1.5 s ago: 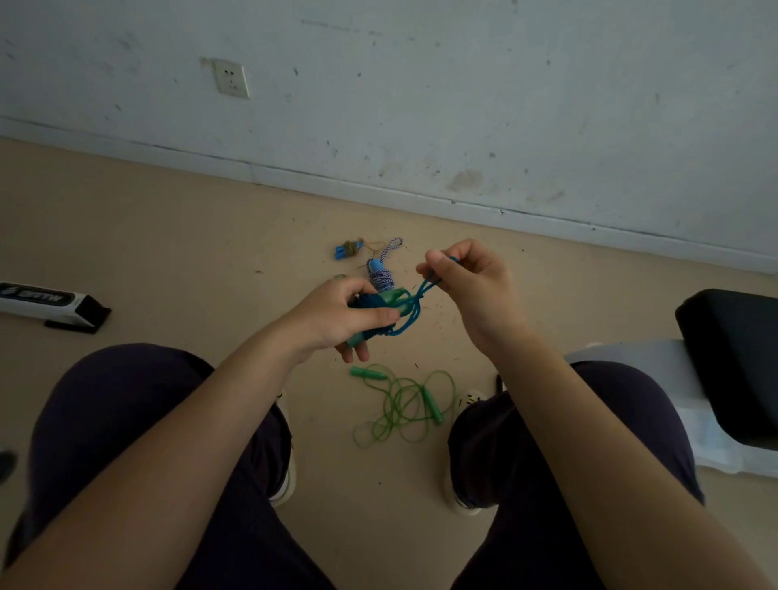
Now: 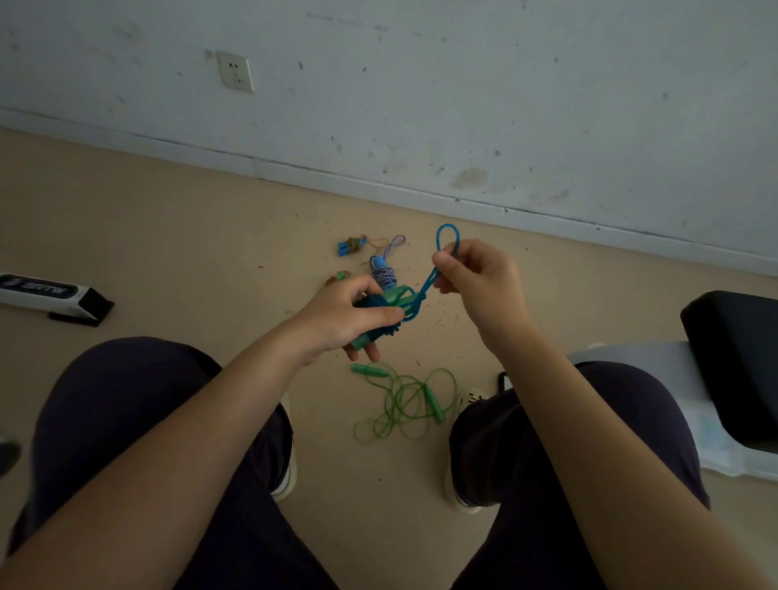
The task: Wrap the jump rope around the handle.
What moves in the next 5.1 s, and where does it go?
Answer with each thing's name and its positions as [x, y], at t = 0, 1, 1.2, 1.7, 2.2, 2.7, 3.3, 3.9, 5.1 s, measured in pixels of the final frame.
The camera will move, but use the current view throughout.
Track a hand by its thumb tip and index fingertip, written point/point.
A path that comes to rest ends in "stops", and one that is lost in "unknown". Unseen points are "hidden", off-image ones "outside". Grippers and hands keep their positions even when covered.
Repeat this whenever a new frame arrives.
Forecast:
dark blue jump rope with green handles: [381, 315] [374, 317] [380, 320] [387, 269] [380, 266] [358, 280] stops
green jump rope: [402, 400] [402, 400] [402, 400] [402, 400] [402, 400] [402, 400] [393, 359] [365, 282] [404, 321]
left hand: [401, 311]/[389, 306] [404, 298]/[403, 307] [412, 302]/[411, 312] [403, 255]/[393, 255] [389, 268]/[366, 259] [382, 379]/[369, 370] [401, 346]/[400, 343] [359, 215]/[362, 234] [425, 323]/[422, 312]
right hand: [436, 256]/[436, 262] [415, 271]/[420, 273] [429, 261]/[432, 275] [438, 230]/[440, 243] [418, 252]/[424, 251] [393, 384]/[410, 374] [400, 341]/[403, 340] [429, 292]/[427, 280] [428, 252]/[420, 264]

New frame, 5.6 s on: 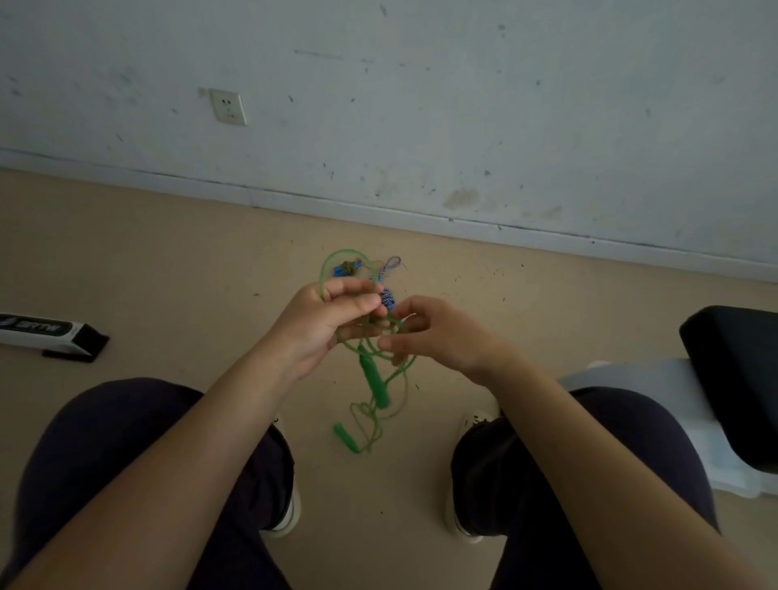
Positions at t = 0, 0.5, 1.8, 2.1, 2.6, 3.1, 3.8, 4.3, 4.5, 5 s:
green jump rope: [371, 360] [403, 349] [368, 375] [368, 374] [396, 369] [372, 374] [389, 364] [385, 351] [390, 356] [411, 364]
left hand: [374, 301]/[381, 294] [358, 297]/[333, 258] [377, 316]/[389, 304] [387, 348]/[400, 308] [377, 340]/[385, 331] [376, 315]/[379, 305] [362, 291]/[371, 299] [366, 310]/[373, 317] [360, 312]/[361, 324] [351, 302]/[355, 311]
right hand: [376, 345]/[384, 329] [414, 301]/[421, 306] [388, 323]/[385, 301] [392, 322]/[390, 297] [425, 278]/[437, 278] [396, 322]/[396, 314] [369, 360]/[365, 342] [403, 297]/[397, 307] [404, 317]/[411, 324] [406, 331]/[408, 310]

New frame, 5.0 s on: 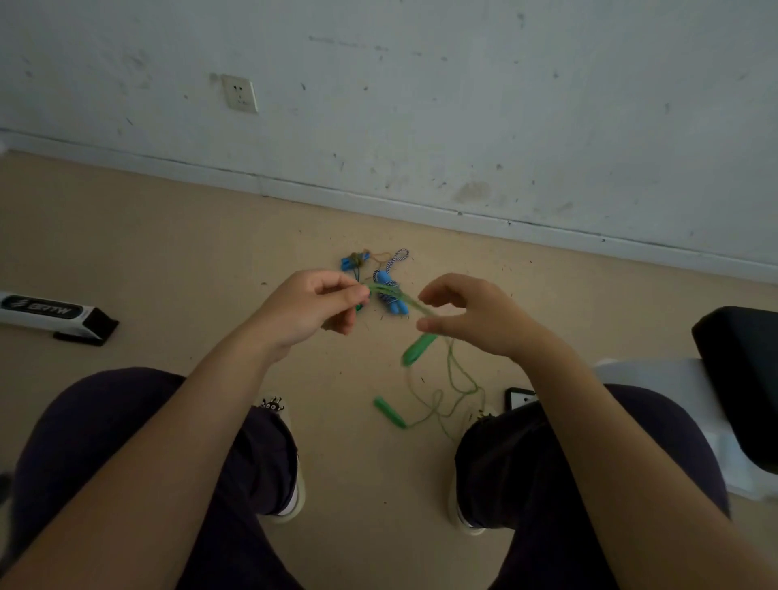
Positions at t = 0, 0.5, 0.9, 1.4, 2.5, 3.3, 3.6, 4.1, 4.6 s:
green jump rope: [423, 355] [368, 359] [355, 376] [347, 374] [360, 347] [370, 356] [392, 365] [401, 359] [414, 359]
left hand: [364, 292]/[368, 301] [408, 335]/[414, 317] [364, 290]/[363, 311] [363, 308]/[365, 328] [373, 311]/[374, 330] [369, 326]/[376, 323] [379, 324]/[386, 320] [373, 316]/[378, 306] [397, 315]/[393, 306]
right hand: [418, 323]/[420, 301] [407, 289]/[400, 300] [420, 290]/[446, 320] [429, 293]/[429, 302] [397, 311]/[406, 312] [418, 293]/[423, 300] [405, 311]/[405, 302] [405, 330]/[413, 327] [400, 298]/[410, 313]

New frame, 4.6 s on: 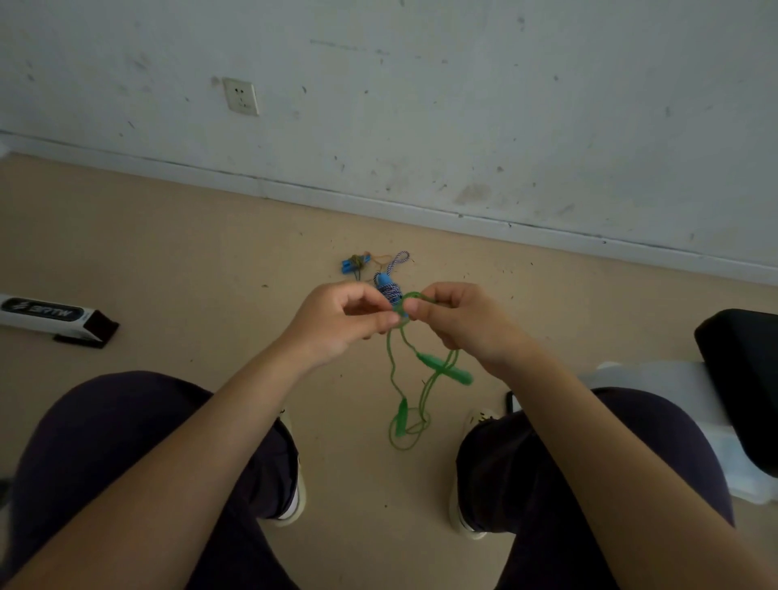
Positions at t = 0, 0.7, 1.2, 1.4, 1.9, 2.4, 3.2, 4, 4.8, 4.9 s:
green jump rope: [416, 362] [395, 362] [387, 364] [387, 373] [390, 358] [394, 370] [401, 372] [350, 379] [383, 351] [362, 344]
left hand: [398, 317]/[395, 309] [376, 291]/[380, 300] [377, 286]/[380, 302] [385, 288]/[383, 298] [366, 283]/[351, 286] [398, 321]/[396, 335] [413, 338]/[403, 306] [374, 316]/[374, 337] [330, 253]/[329, 270] [350, 272]/[348, 274]
right hand: [402, 301]/[412, 316] [412, 299]/[413, 307] [395, 318]/[394, 294] [397, 318]/[402, 317] [424, 292]/[426, 303] [423, 288]/[422, 301] [420, 295]/[415, 297] [431, 285]/[446, 262] [440, 279]/[441, 280] [426, 286]/[431, 276]

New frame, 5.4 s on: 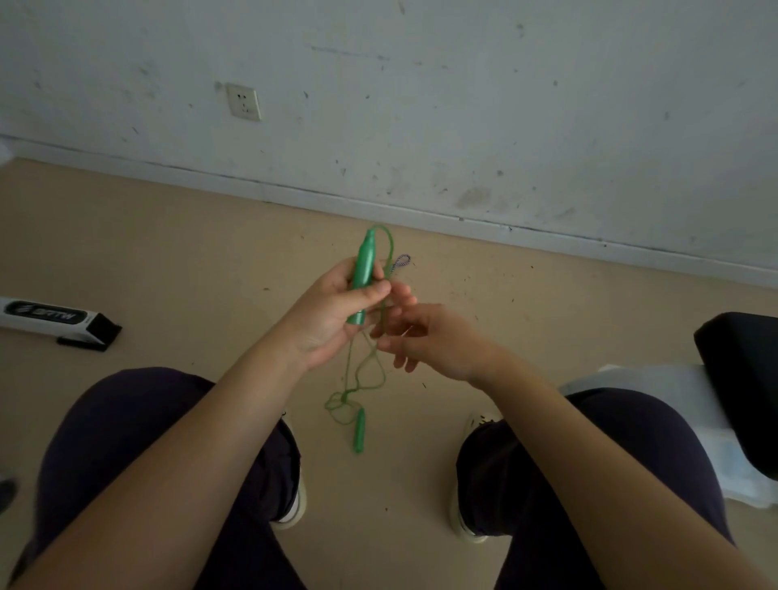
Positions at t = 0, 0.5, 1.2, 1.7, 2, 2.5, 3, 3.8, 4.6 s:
green jump rope: [362, 338] [402, 357] [381, 360] [374, 359] [379, 358] [406, 356] [419, 378] [419, 385] [358, 378]
left hand: [388, 287]/[380, 281] [401, 327]/[404, 331] [410, 337]/[415, 336] [391, 294]/[406, 293] [406, 290]/[426, 285] [390, 300]/[374, 324] [375, 283]/[379, 312] [366, 327]/[357, 297] [382, 325]/[380, 344]
right hand: [377, 344]/[375, 334] [471, 249]/[460, 246] [434, 275]/[422, 275] [400, 313]/[416, 315] [385, 318]/[396, 322] [434, 303]/[426, 314] [433, 300]/[439, 313] [453, 310]/[455, 326] [466, 278]/[474, 259]

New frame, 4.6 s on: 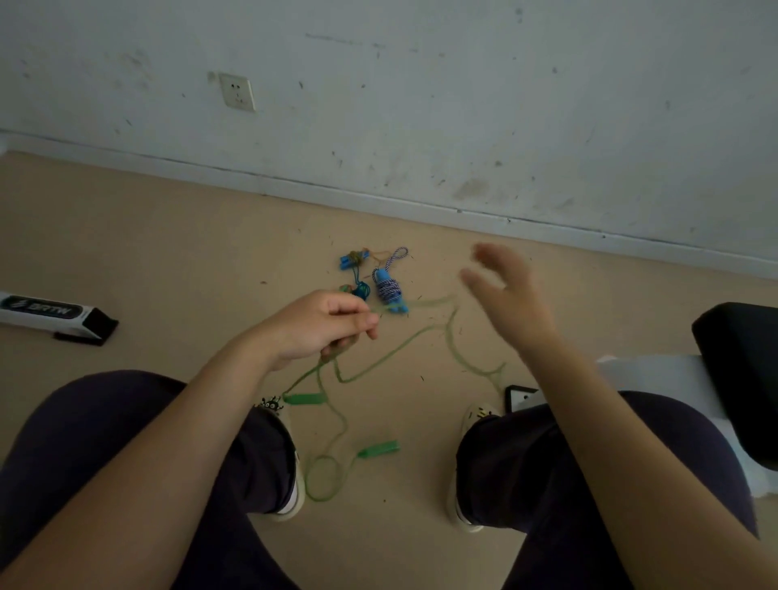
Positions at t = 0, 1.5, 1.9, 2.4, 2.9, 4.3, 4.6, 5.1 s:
green jump rope: [353, 371] [397, 332] [383, 352] [423, 340] [404, 369] [376, 352] [372, 361] [382, 334]
left hand: [377, 317]/[375, 337] [325, 292]/[282, 311] [314, 269]/[319, 296] [399, 307]/[396, 293] [439, 320]/[433, 307] [334, 426]/[336, 431] [343, 424]/[348, 426] [373, 364]/[372, 366]
right hand: [461, 270]/[470, 250] [495, 261]/[533, 294] [473, 273]/[486, 298] [433, 259]/[419, 262] [438, 228]/[431, 223] [361, 425]/[366, 436] [356, 423]/[353, 427] [381, 340]/[386, 340]

